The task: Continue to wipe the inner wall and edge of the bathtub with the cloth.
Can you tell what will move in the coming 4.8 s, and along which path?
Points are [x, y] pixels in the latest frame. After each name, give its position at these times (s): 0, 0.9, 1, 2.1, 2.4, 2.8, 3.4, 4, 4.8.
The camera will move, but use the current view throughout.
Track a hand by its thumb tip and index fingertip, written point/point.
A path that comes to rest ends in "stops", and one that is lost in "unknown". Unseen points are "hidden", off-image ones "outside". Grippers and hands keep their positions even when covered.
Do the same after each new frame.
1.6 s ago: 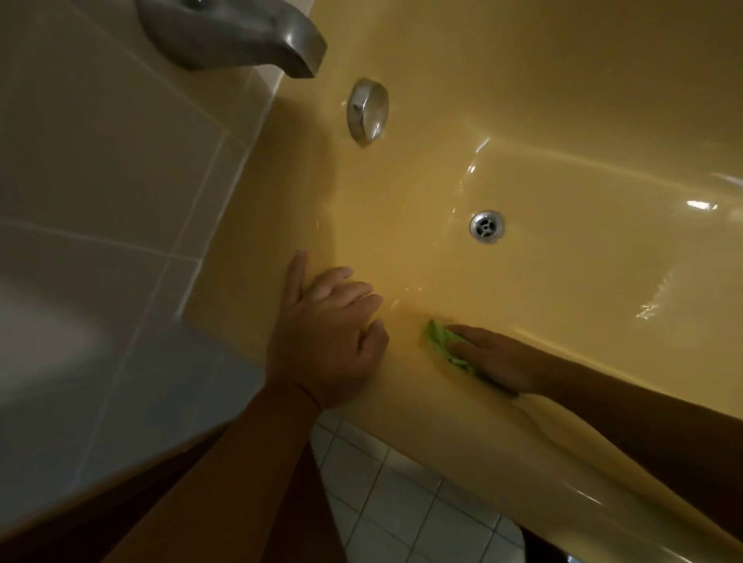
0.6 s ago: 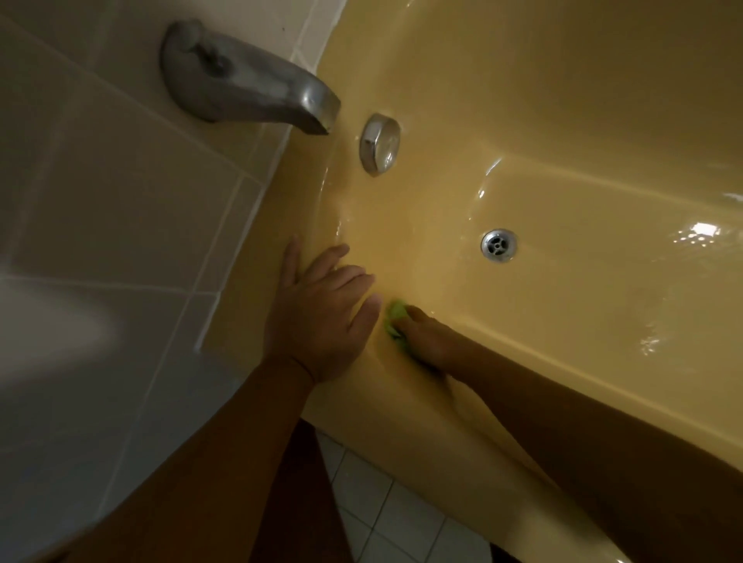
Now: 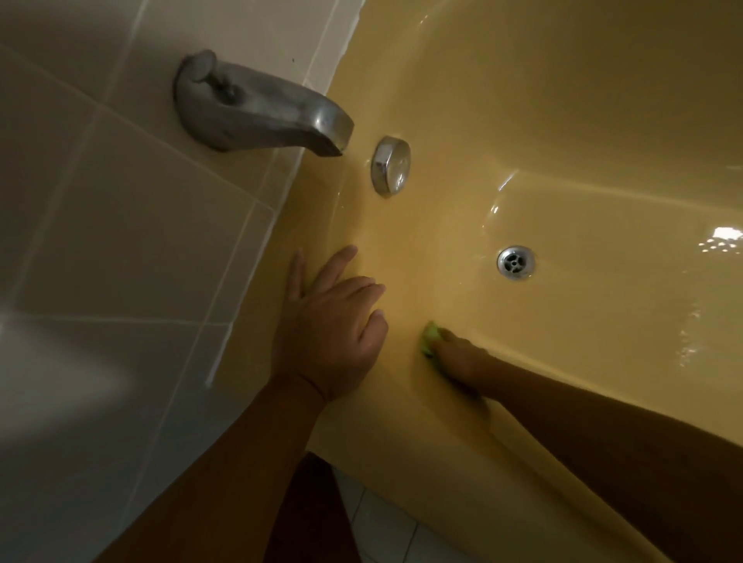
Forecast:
green cleaning cloth: [432, 340] [401, 288] [371, 276] [388, 250] [462, 246] [403, 200] [442, 198] [462, 199] [518, 96]
left hand: [374, 312]/[380, 292] [372, 260]/[373, 231] [372, 248]/[372, 215] [392, 177]/[401, 133] [396, 178]/[403, 134] [404, 159]/[408, 131] [405, 162]/[406, 121] [404, 164]/[405, 88] [407, 161]/[414, 75]
right hand: [425, 331]/[435, 327] [397, 281]/[412, 268] [359, 272]/[369, 233] [384, 264]/[399, 229] [451, 250]/[481, 241] [404, 203]/[417, 177] [439, 192]/[459, 192] [463, 193]/[479, 196] [505, 86]/[538, 107]

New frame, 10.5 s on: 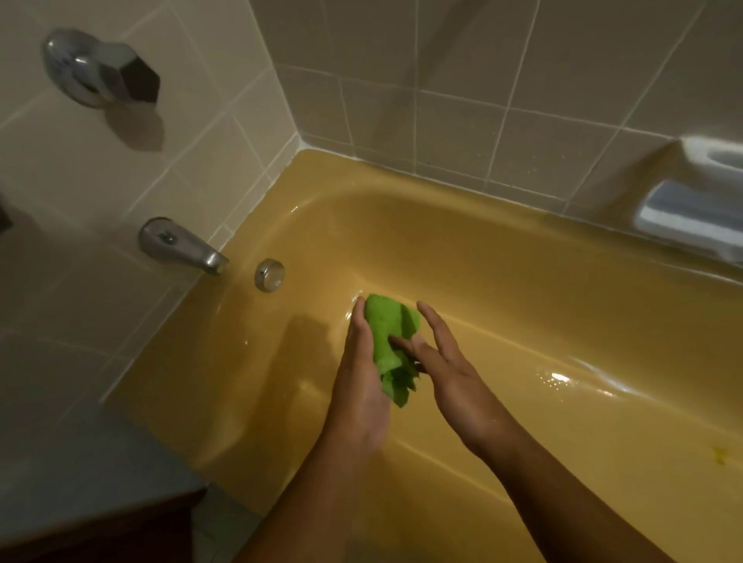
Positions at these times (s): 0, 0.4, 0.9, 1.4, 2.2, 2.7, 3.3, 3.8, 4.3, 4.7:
green cleaning cloth: [394, 341] [372, 280] [372, 201] [387, 237] [412, 219] [424, 260] [434, 254] [445, 228] [438, 287] [473, 235]
left hand: [365, 312]/[369, 294] [360, 270]/[344, 258] [380, 198]/[352, 203] [388, 234]/[366, 238] [407, 214]/[384, 211] [431, 257]/[402, 257] [443, 246]/[408, 248] [457, 230]/[419, 220] [451, 286]/[417, 284] [482, 225]/[440, 222]
right hand: [415, 336]/[413, 300] [395, 265]/[391, 253] [431, 200]/[410, 182] [432, 203]/[412, 180] [450, 207]/[430, 185] [455, 209]/[434, 186] [462, 217]/[440, 193] [491, 224]/[471, 198] [490, 224]/[471, 198] [520, 232]/[498, 207]

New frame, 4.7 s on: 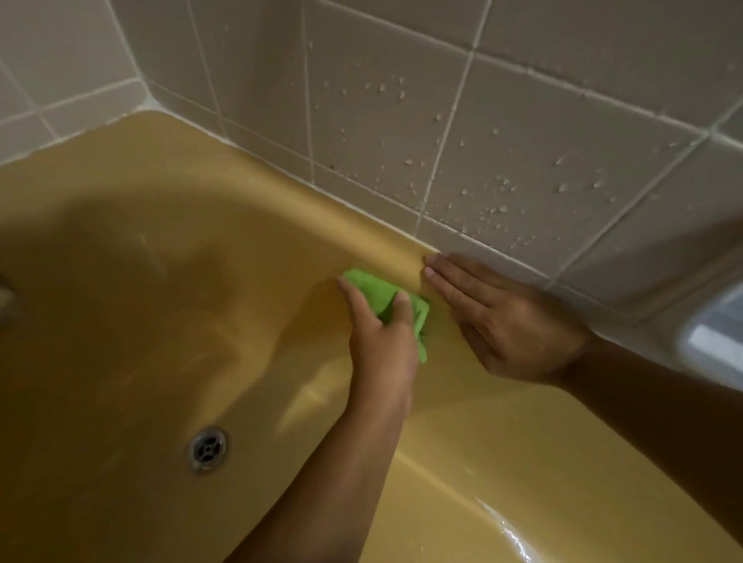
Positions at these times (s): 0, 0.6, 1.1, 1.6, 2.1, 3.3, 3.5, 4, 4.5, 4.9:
green cleaning cloth: [388, 304] [369, 385] [436, 313] [424, 376] [397, 407] [451, 448] [478, 435] [560, 438] [532, 473] [711, 466]
left hand: [405, 291]/[339, 271] [385, 385]/[333, 370] [454, 314]/[386, 283] [441, 389]/[385, 360] [416, 409]/[363, 391] [467, 444]/[410, 429] [492, 429]/[438, 407] [568, 443]/[513, 411] [544, 470]/[495, 448] [733, 470]/[653, 414]
right hand: [464, 315]/[434, 264] [468, 319]/[436, 266] [532, 353]/[502, 300] [525, 348]/[497, 300] [526, 354]/[495, 299] [613, 403]/[590, 342] [636, 415]/[607, 355] [695, 447]/[673, 385] [694, 443]/[678, 390] outside

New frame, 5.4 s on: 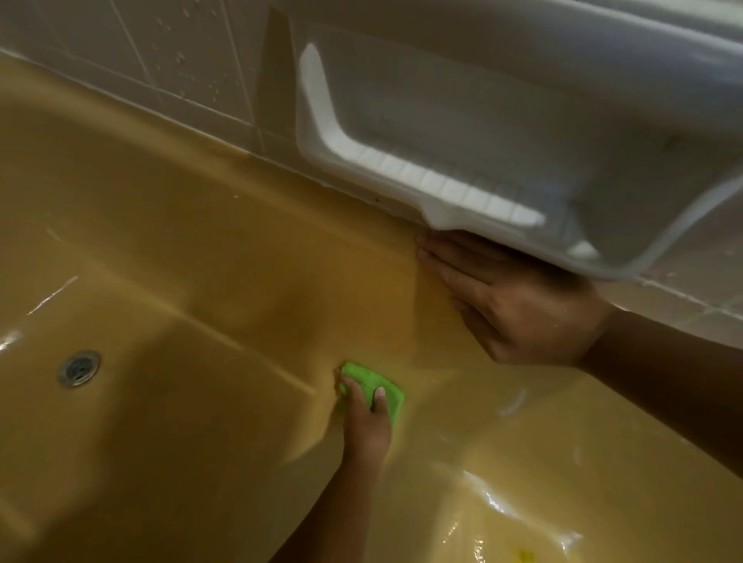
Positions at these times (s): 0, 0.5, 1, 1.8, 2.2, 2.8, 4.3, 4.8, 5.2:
green cleaning cloth: [371, 389] [475, 305] [419, 417] [450, 404] [528, 348] [462, 430] [693, 464] [616, 502] outside
left hand: [380, 387]/[342, 370] [497, 326]/[428, 281] [433, 416]/[384, 401] [463, 401]/[416, 380] [551, 341]/[479, 301] [469, 429]/[436, 399] [716, 480]/[635, 433] [644, 513]/[582, 479] outside
right hand: [464, 295]/[432, 238] [567, 349]/[532, 285] [566, 355]/[526, 286] [560, 348]/[524, 286] [642, 392]/[620, 322] [644, 390]/[618, 326] outside outside outside

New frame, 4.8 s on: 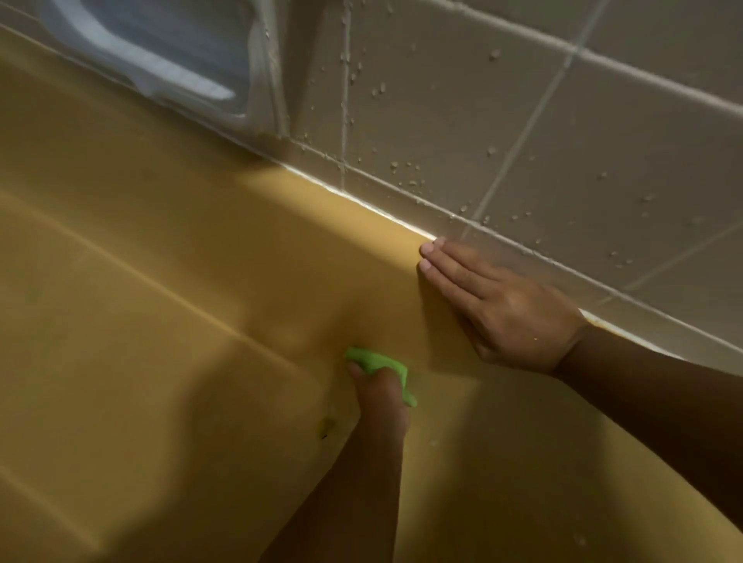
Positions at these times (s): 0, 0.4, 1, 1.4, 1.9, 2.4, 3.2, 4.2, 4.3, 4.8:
green cleaning cloth: [382, 368] [469, 326] [430, 421] [519, 401] [605, 466] outside outside outside outside outside
left hand: [393, 371]/[366, 356] [496, 329]/[423, 298] [438, 434]/[413, 412] [524, 418]/[477, 369] [637, 497]/[614, 416] outside outside outside outside outside
right hand: [459, 301]/[428, 254] [556, 366]/[510, 299] [536, 354]/[504, 292] [633, 453]/[608, 346] outside/[707, 511] outside outside outside outside outside

